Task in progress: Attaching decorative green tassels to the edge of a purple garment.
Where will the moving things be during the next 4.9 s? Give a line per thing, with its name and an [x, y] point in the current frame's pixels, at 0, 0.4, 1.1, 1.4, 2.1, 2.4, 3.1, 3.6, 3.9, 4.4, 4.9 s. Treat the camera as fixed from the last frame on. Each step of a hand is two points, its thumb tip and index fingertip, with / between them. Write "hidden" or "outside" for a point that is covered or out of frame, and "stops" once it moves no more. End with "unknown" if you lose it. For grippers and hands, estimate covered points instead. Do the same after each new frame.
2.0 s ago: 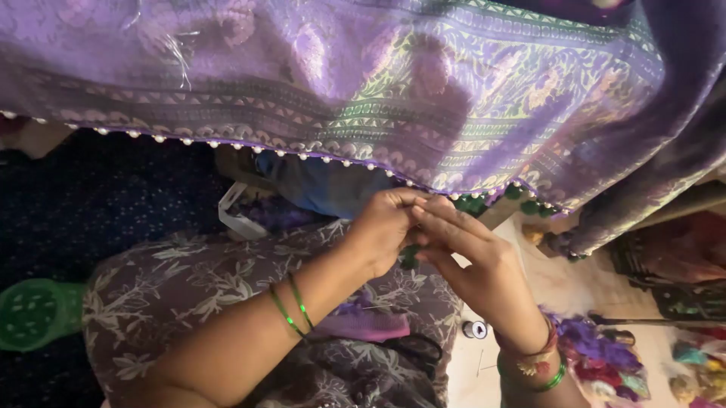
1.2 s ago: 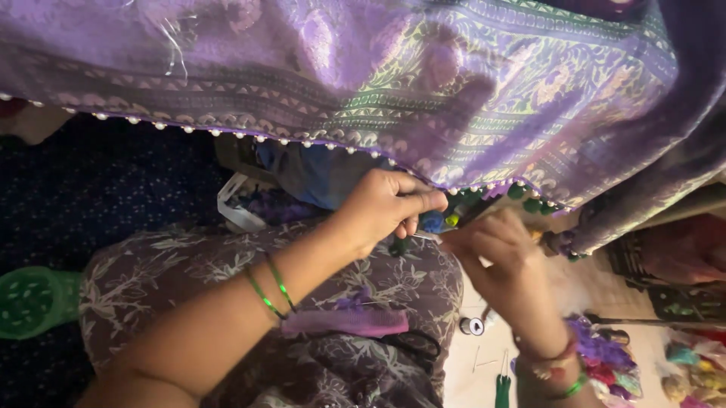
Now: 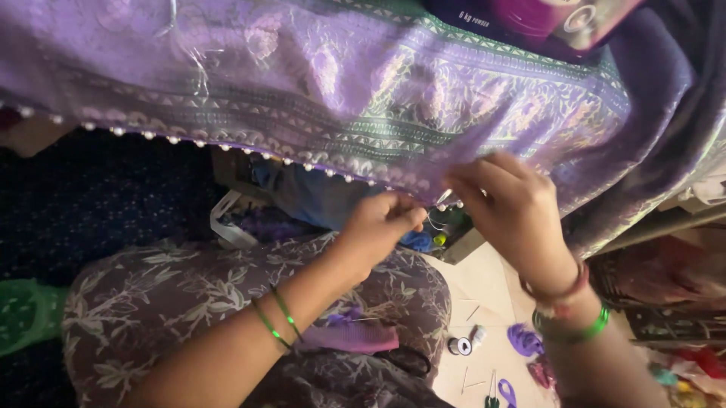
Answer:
purple saree with beaded edge: [374, 100] [397, 102] [394, 96] [406, 96] [418, 98] [429, 101] stops
dark green tassel thread bundle: hidden [401, 244] [415, 218] [423, 217] [443, 215] [453, 214] [440, 229] [432, 239] [445, 230] [443, 236] hidden
thin silver tying thread: [438, 206] [433, 212] [430, 203] [432, 208] [427, 211] [426, 204] [439, 218] [418, 200] [417, 205] [437, 220] [438, 212]
left hand: [421, 215]/[421, 211] [420, 218]/[424, 212] [421, 214]/[418, 206] [423, 213]/[426, 211] [429, 222]/[417, 217] [418, 202]/[411, 197] [432, 226]/[430, 221] [414, 218]/[414, 215] [412, 216]/[408, 211] [424, 224]/[420, 224] [420, 240]/[422, 237]
right hand: [450, 185]/[449, 173] [462, 236]/[452, 224] [431, 188]/[420, 167] [445, 212]/[444, 206] [436, 211]/[431, 210] [435, 212]/[436, 207] [449, 241]/[444, 234] [435, 217]/[441, 197] [428, 222]/[430, 202] [454, 222]/[458, 213] [459, 204]/[457, 198]

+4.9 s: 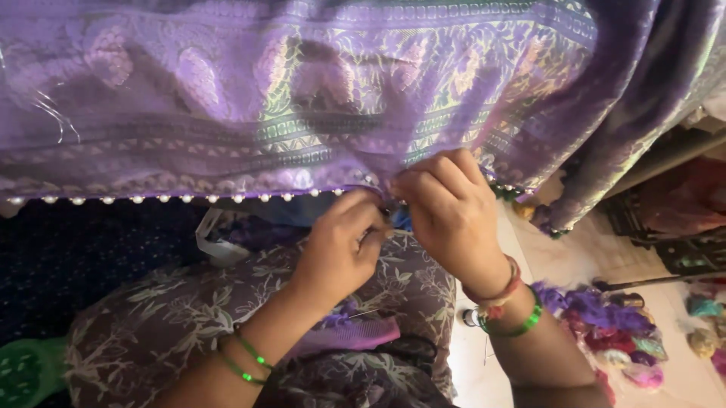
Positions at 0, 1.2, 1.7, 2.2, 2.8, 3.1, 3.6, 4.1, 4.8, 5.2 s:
thin silver tying thread: [388, 198] [386, 197] [405, 202] [409, 201] [382, 184] [384, 190] [388, 178] [383, 184] [399, 211] [402, 209]
left hand: [379, 230]/[378, 228] [370, 190]/[363, 192] [397, 209]/[395, 200] [403, 208]/[399, 193] [378, 198]/[376, 196] [374, 192]/[368, 192] [377, 194]/[371, 193] [384, 202]/[376, 192] [386, 214]/[381, 208] [384, 209]/[374, 209]
right hand: [407, 186]/[400, 182] [423, 210]/[397, 200] [419, 208]/[416, 200] [422, 214]/[419, 202] [396, 202]/[382, 185] [428, 186]/[444, 168] [395, 194]/[402, 155] [400, 196]/[390, 178] [451, 195]/[462, 178] [421, 214]/[424, 209]

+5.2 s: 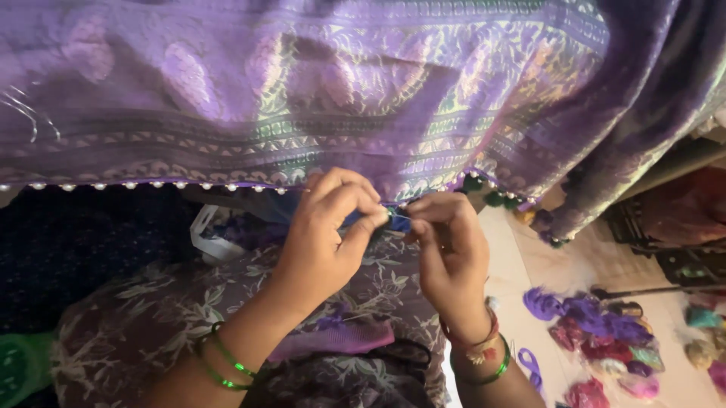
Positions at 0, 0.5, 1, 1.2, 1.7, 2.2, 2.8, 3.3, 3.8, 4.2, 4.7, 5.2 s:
dark green tassel thread bundle: [378, 238] [378, 238] [378, 238] [378, 238] [378, 238] [373, 212] [369, 186] [361, 197] [352, 206] [315, 270] [285, 295] [259, 248]
black-handled scissors: [403, 352] [403, 352] [403, 352] [393, 345] [439, 359] [442, 286] [495, 251] [457, 233] [447, 227] [408, 328] [378, 327] [378, 327]
thin silver tying thread: [398, 215] [379, 210] [377, 212] [380, 208] [375, 193] [370, 199] hidden hidden hidden hidden hidden hidden
left hand: [380, 216]/[370, 215] [363, 199]/[358, 201] [371, 230]/[368, 227] [373, 224]/[370, 223] [371, 200]/[368, 200] [357, 208]/[354, 208] [383, 176]/[381, 160] [370, 202]/[376, 200] [369, 203]/[379, 202] [324, 263]/[334, 268] [275, 306]/[289, 310] [257, 272]/[247, 267]
right hand: [418, 220]/[421, 215] [412, 218]/[414, 218] [411, 287]/[405, 282] [422, 376]/[410, 360] [464, 396]/[452, 381] [471, 351]/[472, 340] [521, 317]/[526, 300] [474, 286]/[491, 242] [472, 275]/[479, 235] [443, 356]/[431, 333] [324, 291]/[309, 274] [291, 242]/[284, 236]

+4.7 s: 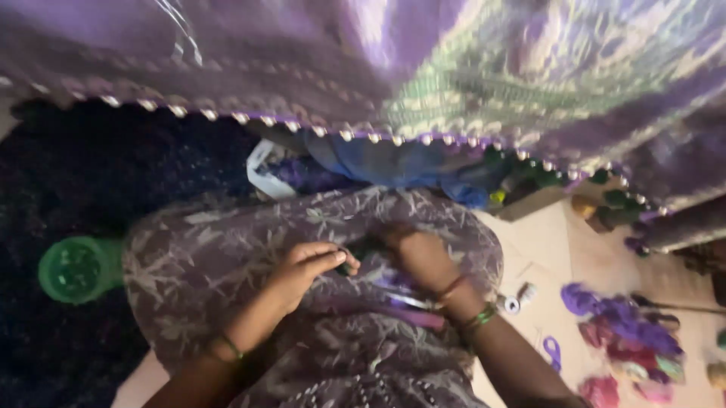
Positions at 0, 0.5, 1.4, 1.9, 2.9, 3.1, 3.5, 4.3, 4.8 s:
dark green tassel thread bundle: [357, 249] [337, 199] [545, 276] [545, 303] [544, 310] [518, 277] [531, 294] [451, 266] [551, 286]
left hand: [339, 257]/[351, 264] [321, 220]/[312, 213] [421, 182]/[402, 162] [507, 271]/[527, 244] [342, 228]/[325, 228] [372, 194]/[367, 189] [377, 165]/[360, 166] [443, 291]/[451, 262] [429, 200]/[424, 166]
right hand: [386, 252]/[373, 232] [368, 197]/[363, 189] [581, 244]/[589, 233] [589, 284]/[602, 268] [571, 288]/[582, 271] [549, 255]/[561, 237] [562, 288]/[575, 272] [467, 266]/[465, 261] [604, 273]/[611, 273]

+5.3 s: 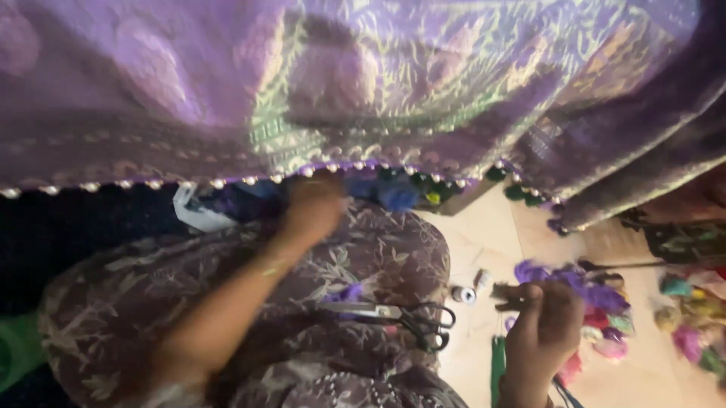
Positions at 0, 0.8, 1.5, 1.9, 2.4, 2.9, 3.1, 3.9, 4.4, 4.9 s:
purple saree with beaded edge: [323, 74] [323, 74] [323, 74] [323, 74] [323, 74] [301, 77] [298, 81] [257, 99] [238, 105] [231, 109]
dark green tassel thread bundle: [505, 297] [423, 248] [466, 275] [344, 262] [485, 263] [378, 257] [358, 246] hidden hidden hidden
left hand: [334, 206]/[331, 205] [339, 228]/[328, 229] [203, 234]/[209, 229] [353, 310]/[357, 231] [325, 228]/[319, 201] [310, 181]/[329, 188] [307, 194]/[315, 196] [323, 237]/[329, 225] [313, 243]/[317, 223] [312, 244]/[317, 229]
right hand: [531, 288]/[539, 285] [526, 252]/[525, 248] [497, 262]/[505, 256] [350, 271]/[350, 263] [518, 235]/[522, 232] [388, 250]/[388, 245] [362, 255]/[360, 241] [354, 232]/[343, 223] [364, 234]/[349, 224] [358, 229]/[346, 227]

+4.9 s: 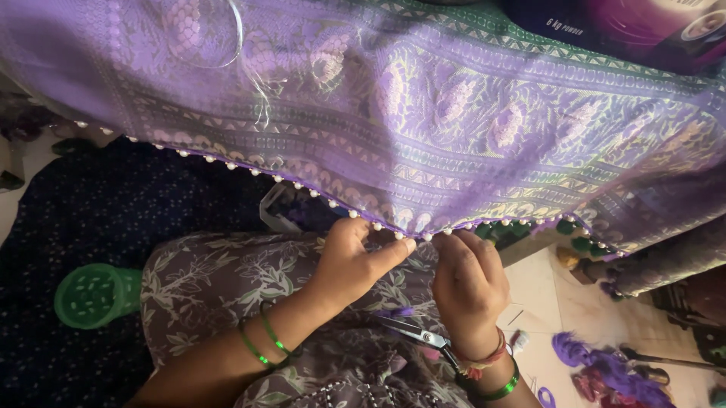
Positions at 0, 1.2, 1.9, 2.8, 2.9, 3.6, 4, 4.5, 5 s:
purple saree with beaded edge: [408, 125] [416, 122] [411, 116] [410, 126] [410, 116] [417, 168] [429, 178] [438, 183] [452, 153]
dark green tassel thread bundle: hidden [410, 241] [464, 202] [407, 239] [406, 233] [401, 269] [407, 258] [415, 244] [411, 240]
black-handled scissors: [432, 339] [432, 339] [432, 339] [432, 339] [432, 339] [432, 339] [437, 347] [443, 334] [449, 327]
pink plastic comb: hidden hidden hidden hidden hidden [381, 365] [381, 365] [381, 365] [399, 377]
left hand: [410, 244]/[413, 234] [415, 211]/[442, 218] [408, 214]/[428, 228] [405, 237]/[416, 242] [402, 236]/[413, 234] [423, 236]/[420, 245] [427, 216]/[432, 213] [425, 212]/[430, 217] [431, 208]/[435, 212]
right hand: [449, 239]/[445, 234] [466, 213]/[473, 201] [599, 147]/[627, 147] [442, 240]/[423, 236] [427, 212]/[408, 227] [416, 247]/[403, 251] [447, 332]/[441, 321] [449, 350]/[446, 332] [382, 352]/[366, 339]

